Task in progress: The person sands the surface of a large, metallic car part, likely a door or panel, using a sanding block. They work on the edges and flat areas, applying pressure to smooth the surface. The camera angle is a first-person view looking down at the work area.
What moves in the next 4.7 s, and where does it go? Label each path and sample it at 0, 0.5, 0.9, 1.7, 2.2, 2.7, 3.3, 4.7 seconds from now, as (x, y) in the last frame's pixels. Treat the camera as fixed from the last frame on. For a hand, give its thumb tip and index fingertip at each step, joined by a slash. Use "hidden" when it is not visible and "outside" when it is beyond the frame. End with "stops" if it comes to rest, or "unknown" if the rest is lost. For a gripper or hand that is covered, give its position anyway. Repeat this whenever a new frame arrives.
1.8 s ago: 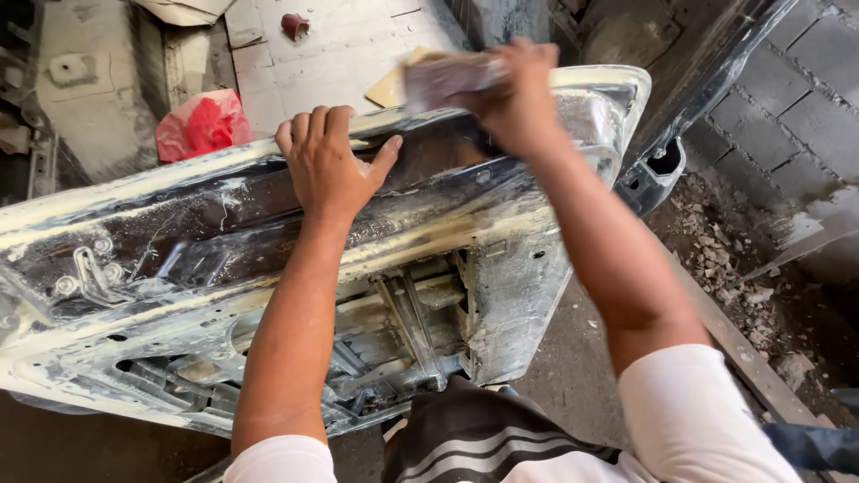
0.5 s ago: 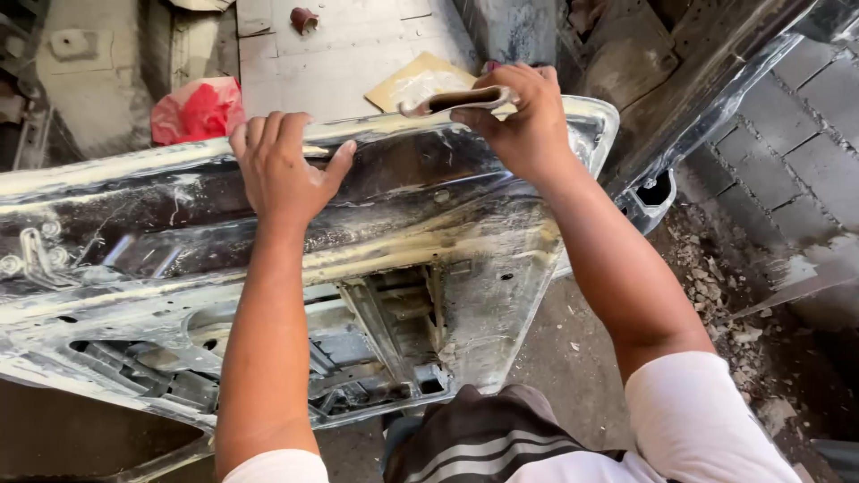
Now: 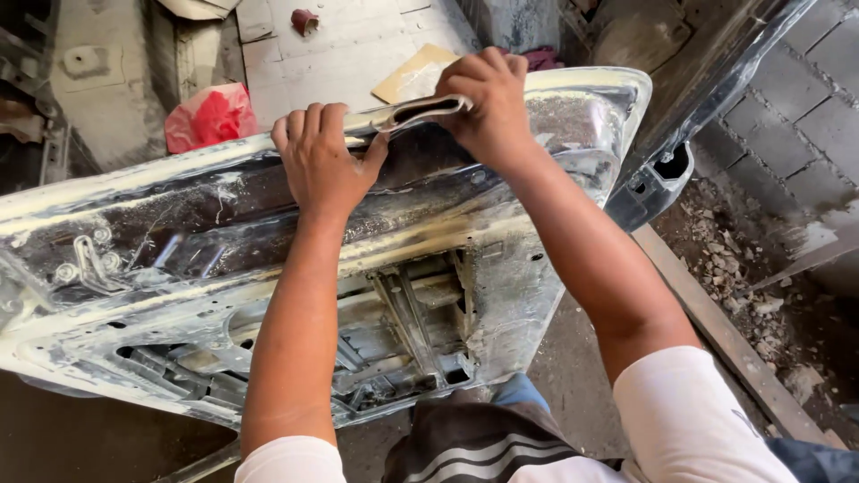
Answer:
folded reddish sandpaper: (427, 111) (472, 143) (474, 147) (458, 149) (490, 138) (500, 138) (465, 139) (508, 135)
left hand: (384, 132)/(344, 117) (455, 161)/(436, 113) (444, 138)/(457, 125) (438, 135)/(449, 123) (462, 132)/(475, 114) (466, 125)/(482, 111) (442, 144)/(455, 119) (471, 126)/(487, 113)
right hand: (437, 109)/(444, 101) (484, 129)/(478, 113) (508, 128)/(476, 111) (519, 135)/(551, 64) (532, 140)/(548, 68) (538, 131)/(550, 72) (519, 146)/(554, 67) (527, 124)/(551, 69)

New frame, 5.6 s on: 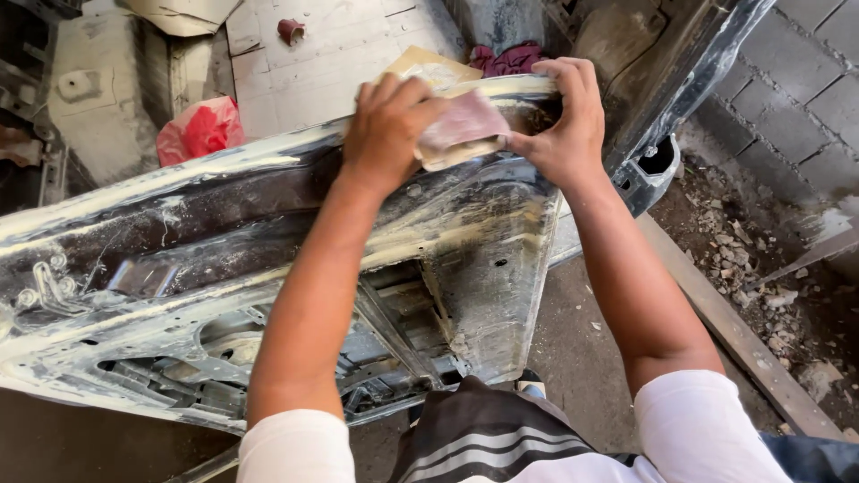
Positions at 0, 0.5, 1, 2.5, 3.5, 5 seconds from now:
folded reddish sandpaper: (460, 130) (433, 142) (389, 160) (384, 158) (388, 154) (399, 81)
left hand: (424, 124)/(438, 111) (408, 136)/(415, 120) (359, 147)/(373, 136) (354, 150)/(366, 137) (362, 155)/(369, 134) (409, 100)/(388, 104)
right hand: (501, 138)/(538, 75) (488, 142)/(537, 70) (486, 140)/(535, 73) (467, 149)/(501, 57) (452, 158)/(485, 75) (451, 157)/(494, 75)

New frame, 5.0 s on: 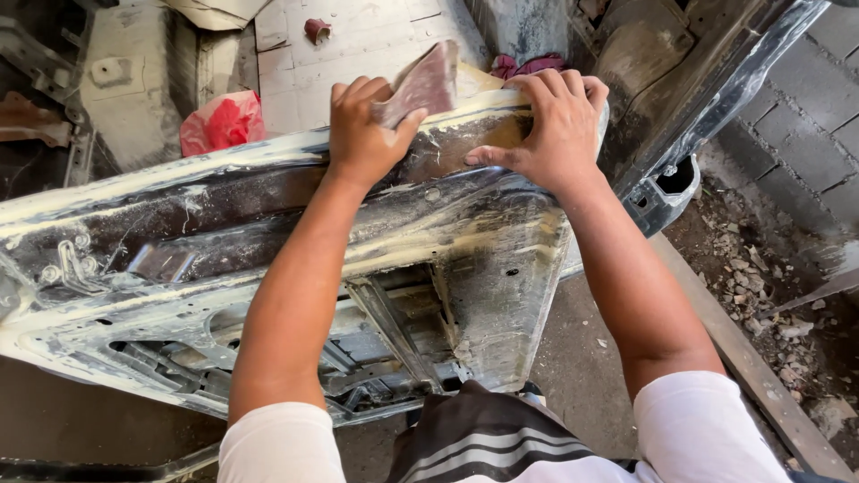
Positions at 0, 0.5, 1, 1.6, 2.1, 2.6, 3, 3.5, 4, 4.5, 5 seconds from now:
folded reddish sandpaper: (420, 87) (480, 80) (460, 80) (495, 72) (460, 76) (461, 79) (299, 102) (346, 107) (388, 104) (455, 93) (404, 101)
left hand: (429, 106)/(408, 109) (467, 103)/(445, 98) (460, 106)/(437, 99) (479, 99)/(458, 87) (460, 108)/(437, 93) (449, 104)/(428, 97) (322, 129)/(294, 124) (360, 129)/(340, 120) (388, 115)/(366, 134) (423, 105)/(417, 116) (408, 117)/(387, 126)
right hand: (467, 165)/(516, 86) (467, 164)/(516, 91) (475, 164)/(540, 47) (470, 166)/(548, 37) (470, 166)/(549, 36) (471, 162)/(551, 35) (476, 156)/(530, 45) (484, 138)/(526, 58) (504, 135)/(559, 83) (484, 136)/(539, 92) (481, 136)/(539, 91)

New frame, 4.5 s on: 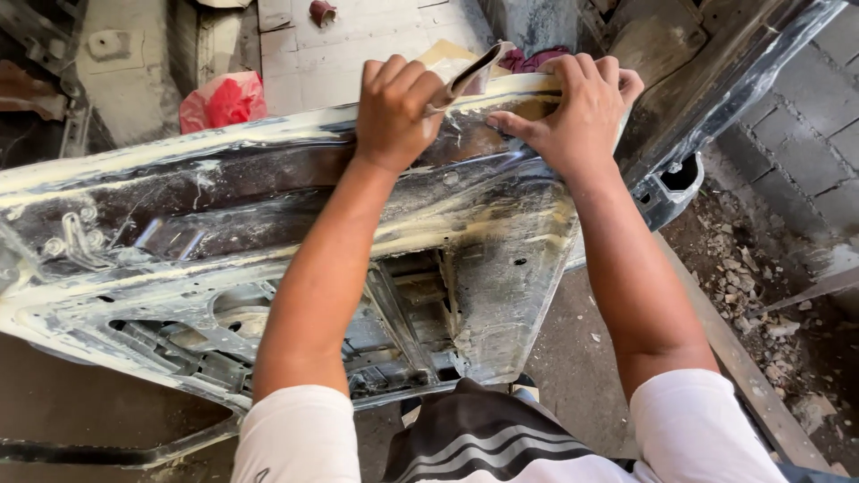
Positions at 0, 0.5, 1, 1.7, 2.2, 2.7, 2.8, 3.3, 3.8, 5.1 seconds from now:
folded reddish sandpaper: (468, 78) (417, 83) (466, 76) (416, 81) (502, 81) (507, 82) (454, 85) (399, 94) (360, 91) (431, 56)
left hand: (437, 89)/(430, 100) (420, 100)/(398, 108) (442, 82)/(424, 101) (406, 105)/(386, 113) (471, 95)/(455, 101) (473, 110)/(468, 99) (446, 100)/(433, 110) (404, 107)/(386, 122) (375, 109)/(356, 109) (439, 101)/(409, 77)
right hand: (496, 122)/(553, 80) (493, 122)/(553, 79) (489, 122)/(550, 78) (490, 120)/(551, 73) (481, 137)/(536, 79) (481, 133)/(536, 80) (481, 134)/(535, 81) (480, 135)/(531, 78) (478, 133)/(530, 75) (518, 129)/(585, 70)

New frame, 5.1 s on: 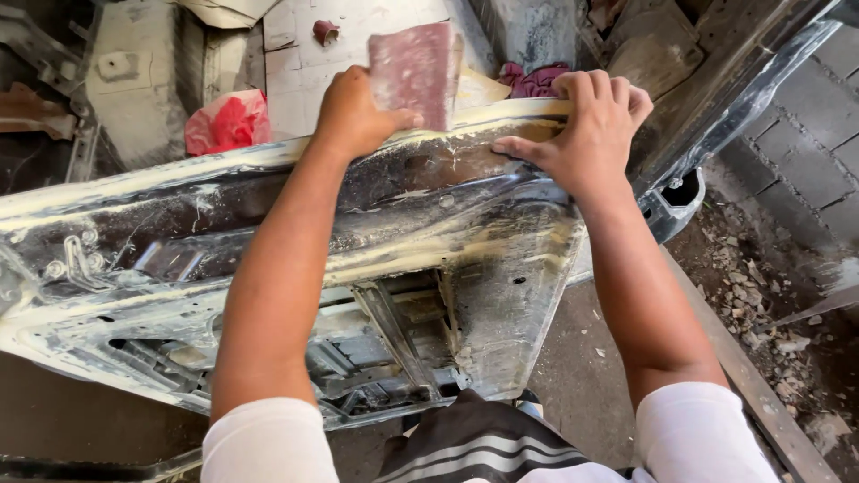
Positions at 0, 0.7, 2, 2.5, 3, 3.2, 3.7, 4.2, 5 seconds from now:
folded reddish sandpaper: (413, 76) (493, 60) (537, 60) (548, 60) (369, 44) (407, 49) (473, 100) (408, 99) (320, 134)
left hand: (422, 120)/(393, 97) (483, 108)/(473, 90) (527, 106)/(522, 79) (527, 105)/(519, 84) (391, 93)/(379, 75) (425, 101)/(413, 80) (337, 116)/(311, 91) (299, 153)/(267, 138) (259, 157)/(259, 140)
right hand: (500, 146)/(563, 88) (504, 143)/(565, 97) (523, 141)/(622, 71) (524, 138)/(621, 73) (518, 129)/(574, 63) (466, 118)/(501, 33) (458, 113)/(462, 97) (408, 119)/(404, 94) (333, 140)/(336, 121)

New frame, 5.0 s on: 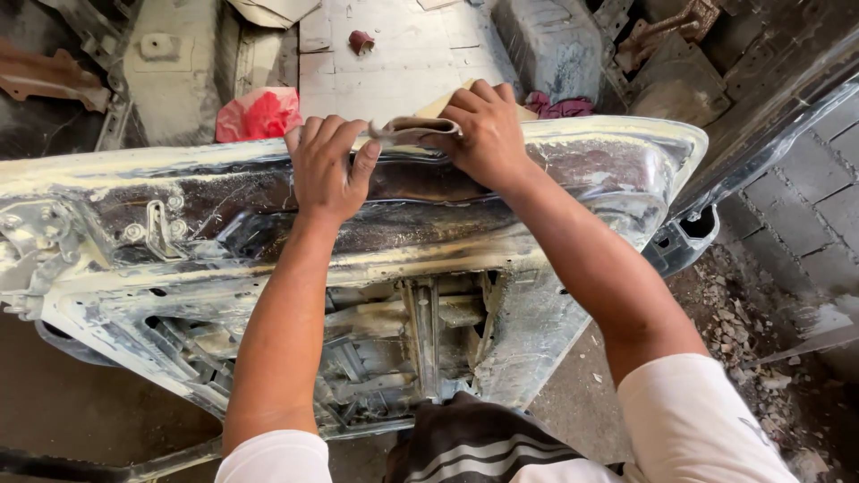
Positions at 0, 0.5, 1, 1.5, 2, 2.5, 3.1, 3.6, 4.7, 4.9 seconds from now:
folded reddish sandpaper: (419, 131) (414, 128) (442, 131) (457, 125) (473, 124) (445, 125) (423, 129) (392, 131) (402, 128) (491, 118)
left hand: (381, 144)/(364, 129) (378, 148)/(364, 130) (371, 151)/(347, 103) (371, 154)/(347, 100) (377, 153)/(352, 104) (397, 148)/(365, 115) (391, 149)/(353, 98) (388, 148)/(349, 101) (383, 148)/(343, 95) (383, 146)/(342, 92)
right hand: (429, 139)/(438, 121) (421, 138)/(444, 120) (468, 127)/(466, 119) (458, 135)/(484, 121) (474, 134)/(499, 120) (447, 136)/(475, 121) (435, 135)/(457, 120) (413, 134)/(437, 119) (422, 138)/(445, 121) (496, 135)/(517, 117)

